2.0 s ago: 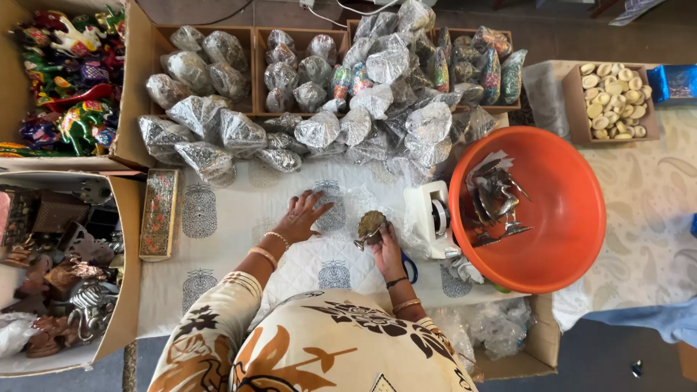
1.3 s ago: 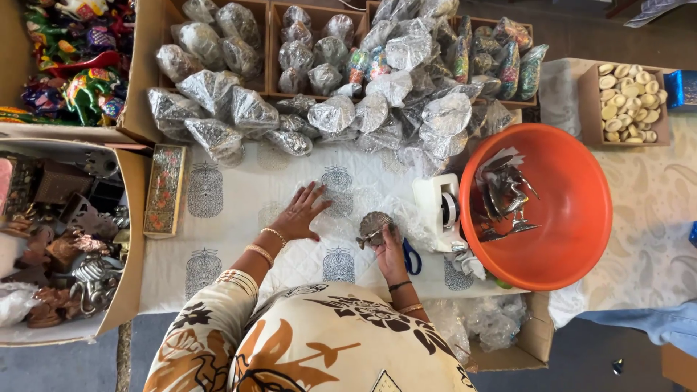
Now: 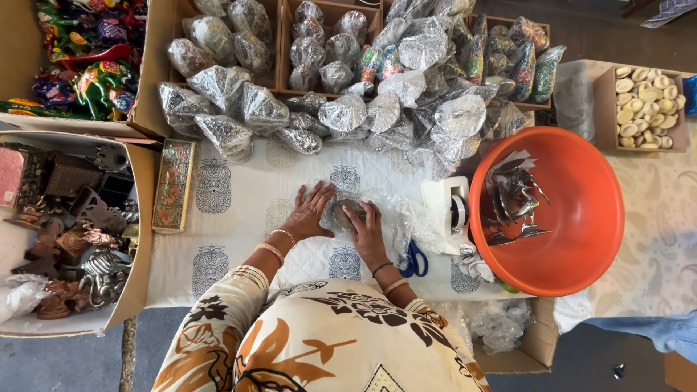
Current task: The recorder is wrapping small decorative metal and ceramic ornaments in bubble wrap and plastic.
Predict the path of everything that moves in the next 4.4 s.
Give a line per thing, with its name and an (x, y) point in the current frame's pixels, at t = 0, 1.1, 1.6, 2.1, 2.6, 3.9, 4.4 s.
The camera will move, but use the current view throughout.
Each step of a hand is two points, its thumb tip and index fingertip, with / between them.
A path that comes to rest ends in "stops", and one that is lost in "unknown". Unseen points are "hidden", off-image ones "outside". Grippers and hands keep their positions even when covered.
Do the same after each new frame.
clear plastic wrapping sheet: (346, 218) (346, 218) (350, 220) (361, 219) (363, 220) (360, 215) (356, 215)
left hand: (333, 239)/(334, 190) (315, 198)/(313, 176) (338, 196)/(332, 194) (355, 217)/(355, 210) (351, 218)/(358, 207) (343, 227)/(356, 223) (338, 223)/(358, 214)
right hand: (355, 230)/(344, 207) (347, 241)/(353, 222) (346, 238)/(352, 223) (348, 237)/(353, 220) (341, 263)/(339, 254) (362, 206)/(356, 200) (364, 226)/(359, 211)

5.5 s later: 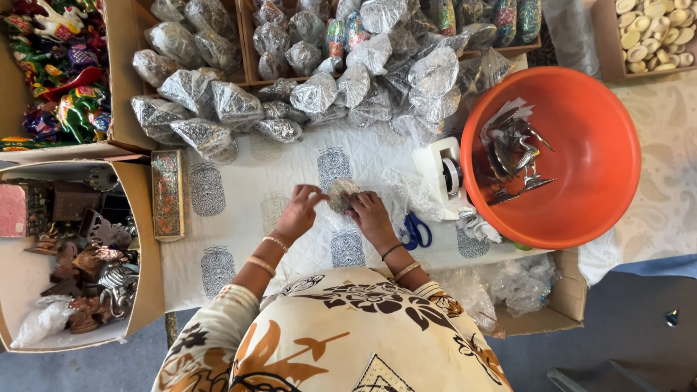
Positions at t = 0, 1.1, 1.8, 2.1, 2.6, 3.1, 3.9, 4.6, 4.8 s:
left hand: (310, 206)/(327, 198) (333, 213)/(334, 210) (346, 199)/(349, 188) (341, 201)/(343, 184) (337, 209)/(353, 189) (338, 213)/(349, 201) (337, 213)/(347, 197) (345, 210)/(348, 196) (346, 209)/(348, 197)
right hand: (346, 213)/(343, 192) (347, 212)/(343, 193) (345, 209)/(351, 196) (356, 204)/(356, 199) (351, 200)/(357, 194) (360, 203)/(364, 199) (345, 209)/(352, 201) (367, 196)/(372, 180) (371, 196)/(372, 192)

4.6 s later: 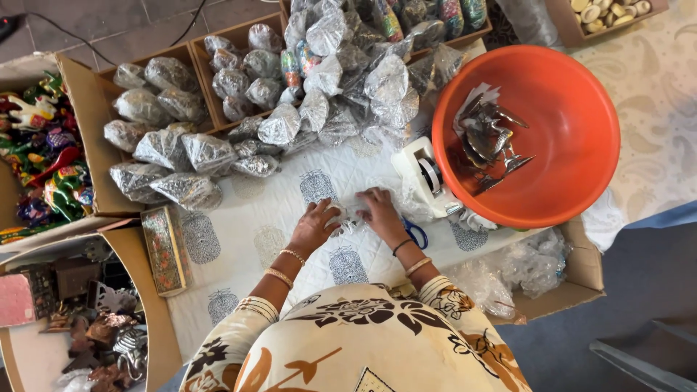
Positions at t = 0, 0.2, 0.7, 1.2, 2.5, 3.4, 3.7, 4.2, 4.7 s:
clear plastic wrapping sheet: (347, 217) (347, 216) (345, 217) (336, 222) (340, 220) (338, 222) (338, 224) (342, 220) (337, 226)
right hand: (356, 210)/(358, 193) (361, 209)/(361, 205) (347, 209)/(353, 200) (343, 229)/(343, 221) (344, 229)/(342, 212) (344, 225)/(346, 217) (344, 228)/(345, 218) (342, 225)/(342, 214) (344, 234)/(335, 219)

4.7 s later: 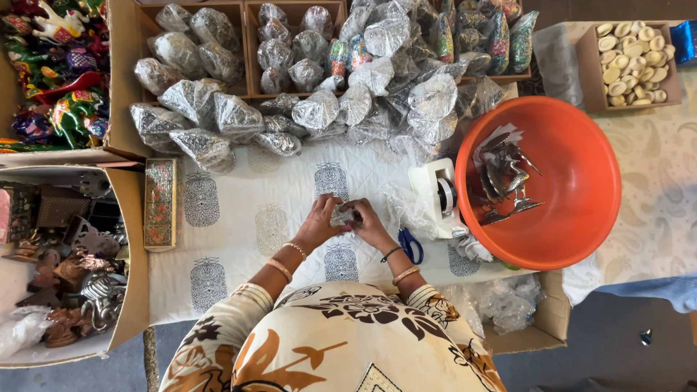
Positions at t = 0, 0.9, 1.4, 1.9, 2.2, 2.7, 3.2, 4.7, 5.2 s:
left hand: (348, 229)/(341, 200) (343, 214)/(342, 197) (336, 217)/(347, 198) (335, 215)/(345, 209) (336, 216)/(342, 206) (336, 215)/(343, 205) (332, 216)/(341, 204) (343, 224)/(348, 214) (339, 221)/(339, 214)
right hand: (347, 224)/(343, 208) (345, 220)/(351, 204) (342, 221)/(343, 208) (349, 225)/(349, 220) (348, 219)/(352, 213) (349, 221)/(350, 217) (350, 218)/(346, 207) (356, 215)/(355, 201) (416, 211)/(418, 209)

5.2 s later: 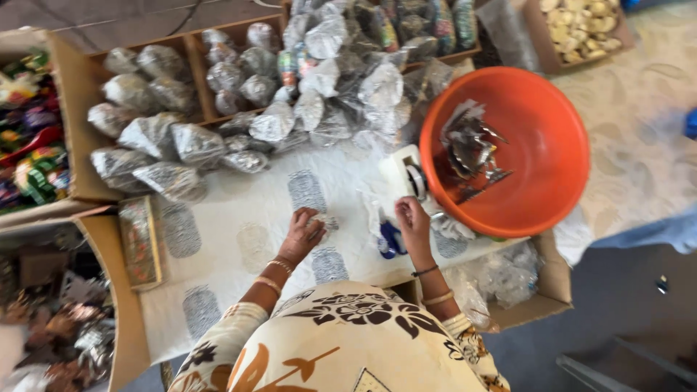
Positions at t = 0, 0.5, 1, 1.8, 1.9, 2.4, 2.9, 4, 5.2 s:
clear plastic wrapping sheet: (326, 224) (328, 222) (328, 222) (330, 225) (329, 225) (331, 226) (324, 230) (326, 229) (313, 233)
strip of clear tape: hidden hidden (437, 212) (436, 220) (436, 220) (381, 236) (327, 225) hidden hidden
left hand: (323, 231)/(322, 224) (324, 231)/(323, 225) (324, 232)/(324, 225) (325, 233)/(325, 226) (325, 234)/(325, 226) (327, 236)/(325, 227) (325, 237)/(323, 225) (326, 238)/(321, 222) (307, 231)/(305, 220)
right hand: (394, 208)/(395, 206) (435, 211)/(437, 204) (443, 214)/(446, 214) (435, 223)/(433, 224) (436, 224)/(436, 226) (381, 241)/(380, 241) (327, 229)/(331, 227) (334, 231)/(328, 222) (323, 236)/(320, 224)

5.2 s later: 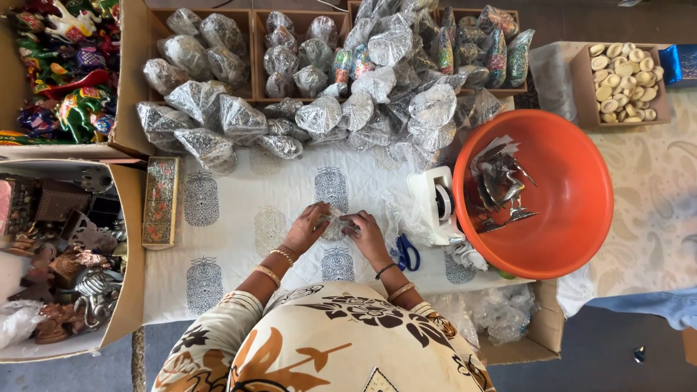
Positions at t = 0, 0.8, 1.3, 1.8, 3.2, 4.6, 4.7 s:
small round metal ornament: (333, 226) (344, 222) stops
clear plastic wrapping sheet: (333, 226) (346, 223) stops
strip of clear tape: hidden hidden hidden (457, 228) (460, 228) (350, 214) (350, 214)
left hand: (327, 223)/(328, 212) (338, 240)/(338, 221) (340, 239)/(340, 216) (339, 238)/(340, 215) (343, 236)/(344, 214) stops
right hand: (342, 231)/(341, 219) (375, 225)/(382, 208) (457, 227)/(460, 228) (462, 229)/(467, 231) (463, 232)/(464, 232) (347, 220)/(349, 216) (348, 220)/(348, 216)

